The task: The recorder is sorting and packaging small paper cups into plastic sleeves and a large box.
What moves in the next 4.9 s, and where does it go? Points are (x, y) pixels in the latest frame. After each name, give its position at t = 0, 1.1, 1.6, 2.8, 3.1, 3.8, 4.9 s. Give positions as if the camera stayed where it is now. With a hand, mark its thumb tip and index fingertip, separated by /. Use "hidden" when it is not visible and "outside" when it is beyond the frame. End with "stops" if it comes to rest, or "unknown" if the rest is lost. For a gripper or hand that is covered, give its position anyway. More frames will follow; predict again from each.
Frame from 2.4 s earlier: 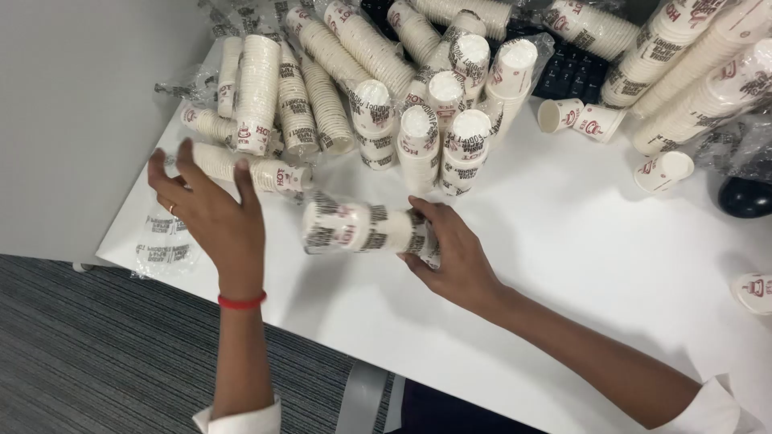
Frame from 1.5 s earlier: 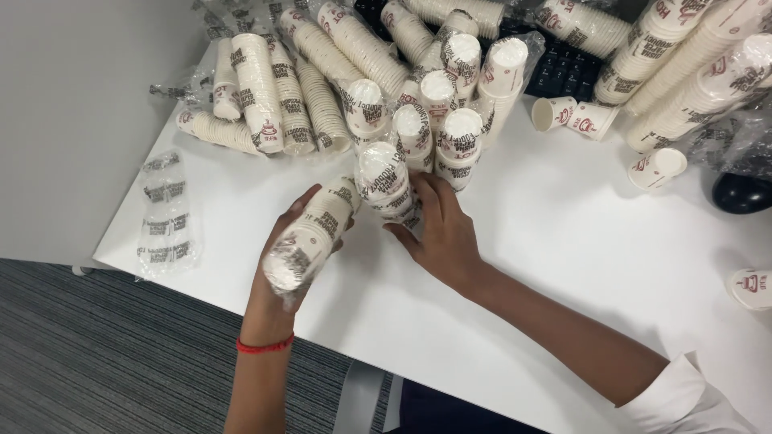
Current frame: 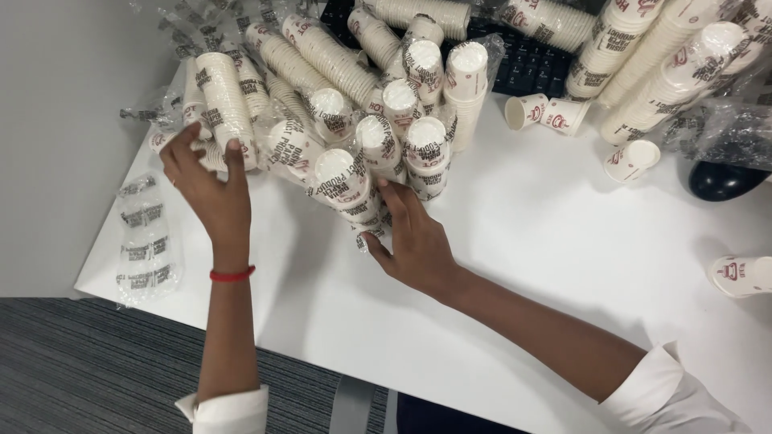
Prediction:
wrapped sleeve of paper cups: (226, 108) (253, 159) stops
wrapped sleeve of paper cups: (253, 87) (253, 87) (243, 95) (266, 174) (253, 160) (294, 202) (294, 202)
wrapped sleeve of paper cups: (287, 99) (287, 99) (287, 99) (287, 99) (287, 99) (287, 99) (165, 209)
wrapped sleeve of paper cups: (193, 148) (193, 148) (193, 148) (193, 148) (193, 148) (193, 148) (123, 228)
left hand: (230, 141)/(204, 127) (290, 200)/(212, 98) (270, 133)/(216, 100) (271, 192)/(218, 159) (265, 192)/(211, 166) (286, 247)/(219, 203) (230, 241)/(194, 225)
right hand: (365, 235)/(387, 177) (366, 236)/(380, 187) (367, 235)/(380, 189) (369, 235)/(382, 186) (370, 235)/(387, 183) (380, 252)/(390, 206) (368, 295)/(352, 287)

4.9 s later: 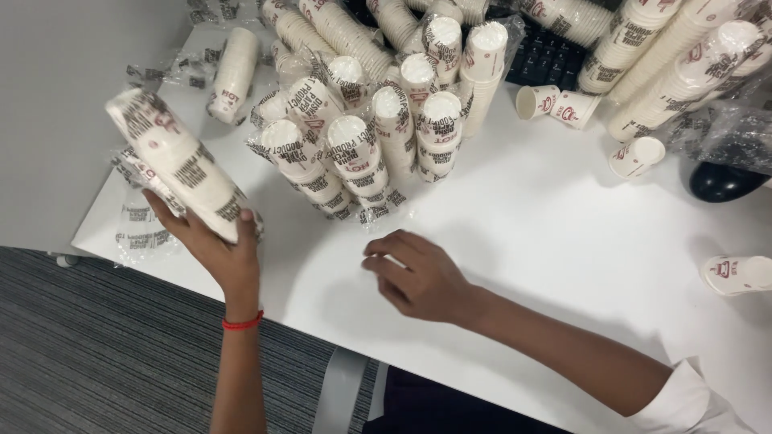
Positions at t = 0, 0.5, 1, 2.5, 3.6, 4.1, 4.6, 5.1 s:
wrapped sleeve of paper cups: (183, 166) (287, 240) (283, 198) (441, 231) stops
wrapped sleeve of paper cups: (147, 178) (226, 187) (246, 147) hidden hidden hidden hidden hidden
white paper cup with red print: (736, 274) (736, 274) (736, 274) (763, 266) (636, 285) (638, 285) (638, 285) (624, 286)
white paper cup with red print: (637, 157) (637, 157) (637, 157) (637, 157) (629, 279) (652, 278) hidden hidden
white paper cup with red print: (536, 102) (536, 102) (536, 102) (536, 102) (536, 102) (555, 141) (597, 266) hidden
white paper cup with red print: (575, 107) (575, 107) (575, 107) (575, 107) (575, 107) (601, 165) (619, 272) hidden
white paper cup with red print: hidden hidden hidden outside outside outside outside (754, 287)
left hand: (243, 208)/(206, 188) (302, 238)/(248, 208) (328, 237)/(308, 197) (655, 277)/(687, 220) (614, 160)/(652, 125) (644, 176)/(680, 134) (669, 289)/(668, 246) (662, 332)/(673, 262)
right hand: (382, 272)/(367, 263) (304, 279)/(304, 270) (363, 264)/(330, 246) (739, 290)/(753, 245) (643, 302)/(661, 259) outside (769, 280)/outside (706, 307)/(764, 264)

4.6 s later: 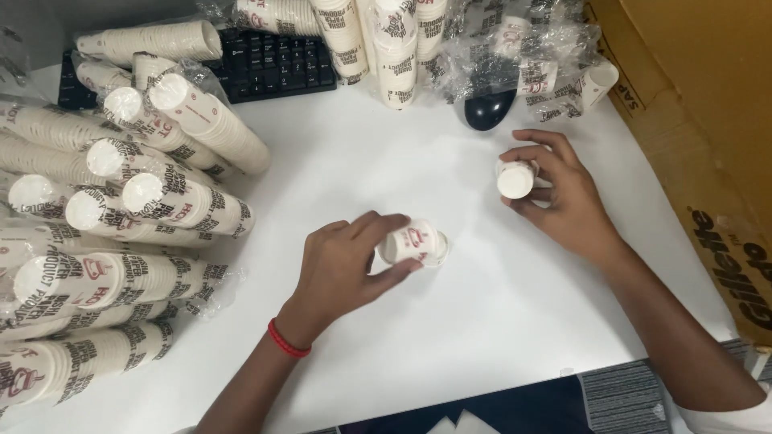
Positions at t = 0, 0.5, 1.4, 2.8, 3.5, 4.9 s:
white paper cup with red print: (432, 251) (421, 254) (411, 276) (432, 262) (421, 260) (423, 254)
white paper cup with red print: (516, 178) (456, 235) (426, 264) (435, 257) hidden hidden
white paper cup with red print: (537, 77) (537, 77) (537, 77) (541, 88) (430, 252) hidden
white paper cup with red print: (510, 36) (510, 36) (510, 36) (510, 36) (510, 36) (429, 243)
left hand: (416, 259)/(401, 219) (442, 292)/(428, 224) (448, 276)/(449, 240) (454, 281)/(437, 237) (440, 270)/(413, 208) (442, 271)/(430, 236)
right hand: (506, 203)/(504, 163) (450, 260)/(465, 206) (426, 285)/(429, 247) (530, 113)/(544, 76) (412, 266)/(414, 225) (421, 266)/(433, 249)

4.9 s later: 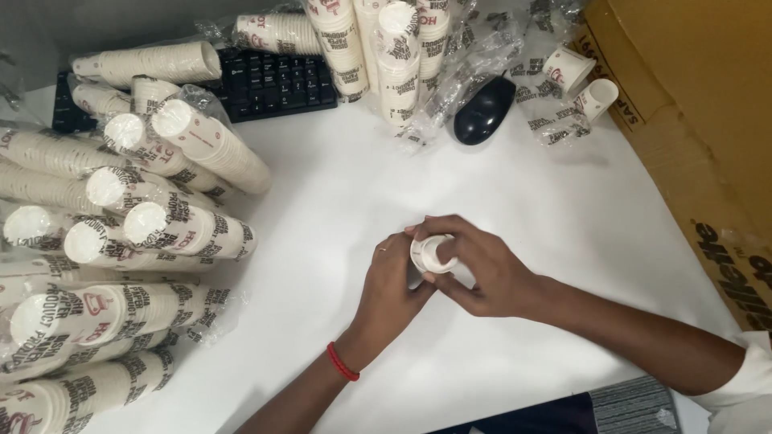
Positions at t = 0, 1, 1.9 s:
white paper cup with red print: (567, 69) (530, 119) (597, 147)
white paper cup with red print: (596, 99) (612, 118) (615, 134)
left hand: (445, 279)/(431, 245) (449, 276)/(431, 233) (447, 273)/(421, 224)
right hand: (425, 275)/(436, 258) (525, 129)/(535, 99) (579, 158)/(582, 127)

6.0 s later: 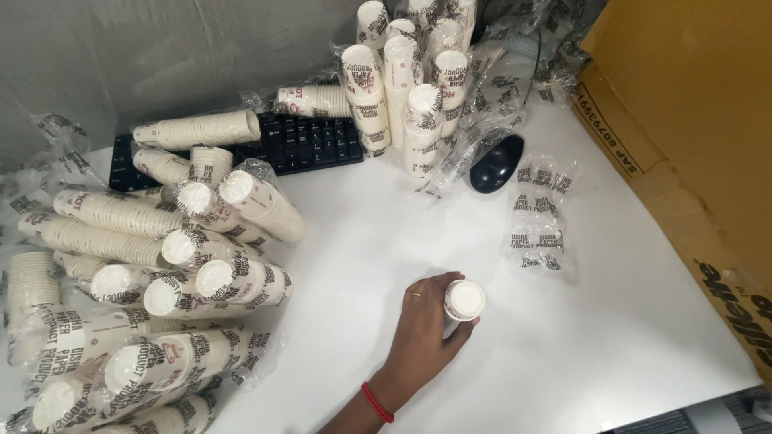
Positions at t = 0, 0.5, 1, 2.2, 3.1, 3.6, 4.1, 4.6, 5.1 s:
white paper cup with red print: (460, 310) (460, 311) (464, 312) (487, 305) hidden hidden hidden hidden hidden
white paper cup with red print: (464, 299) (465, 301) (468, 302) (487, 300) hidden hidden hidden hidden hidden
short stack of paper cups: hidden hidden (552, 172) (571, 196) (571, 196) (547, 200) (549, 275) (493, 302) (490, 306)
short stack of paper cups: hidden hidden (574, 209) (463, 218) (522, 313) (481, 314) (476, 309) hidden hidden
white paper cup with red print: hidden hidden (542, 222) (479, 194) stops
white paper cup with red print: hidden hidden hidden (645, 209) (645, 209) (645, 209) (645, 209) (645, 209) (614, 248)
left hand: (474, 321)/(457, 277) (475, 323)/(458, 279) (480, 325)/(462, 283) (473, 236)/(452, 197) (522, 338)/(530, 269) (488, 338)/(469, 284) (491, 333)/(458, 267) (498, 333)/(452, 264) (488, 328)/(458, 262)
right hand: (682, 284)/(684, 259) (709, 254)/(713, 206) (551, 215)/(565, 185) (502, 256)/(492, 239) (489, 275)/(466, 238) (535, 213)/(534, 185) (529, 303)/(567, 229) (566, 240)/(560, 199) (610, 262)/(596, 221)

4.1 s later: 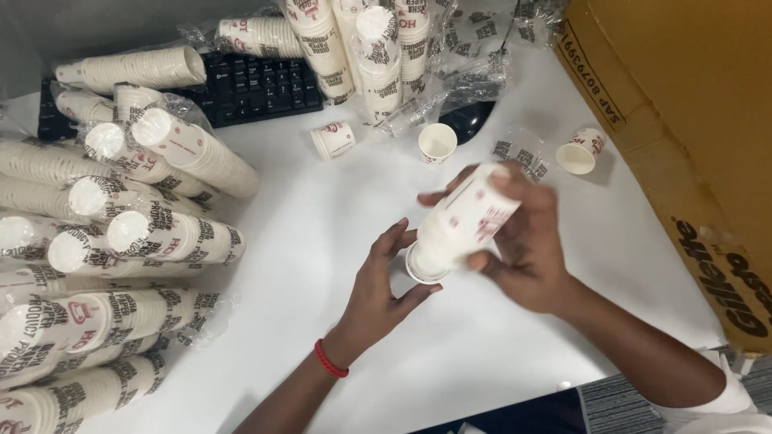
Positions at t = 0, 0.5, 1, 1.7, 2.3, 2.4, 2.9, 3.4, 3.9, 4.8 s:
short stack of paper cups: (468, 219) (430, 254) (430, 259) (436, 256) (431, 273) (431, 273) (431, 273) (431, 273) (431, 273) (425, 255)
white paper cup with red print: (580, 151) (580, 151) (579, 203) (574, 187) stops
clear printed plastic sleeve: (516, 157) (516, 157) (516, 157) (516, 157) (516, 157) (516, 157) (529, 160) (574, 175) (476, 211) (423, 246)
left hand: (442, 290)/(406, 219) (448, 290)/(396, 215) (441, 285)/(407, 215) (440, 304)/(417, 220) (438, 316)/(405, 230) (405, 289)/(391, 219) (371, 166)/(375, 138) (442, 238)/(409, 157) (385, 279)/(398, 263) (407, 281)/(412, 261)
right hand: (465, 256)/(506, 171) (518, 189)/(513, 141) (576, 219)/(566, 175) (429, 307)/(418, 244) (522, 174)/(524, 141) (515, 171)/(531, 126) (614, 72)/(627, 35) (511, 234)/(497, 186) (481, 276)/(472, 239) (447, 304)/(438, 253)

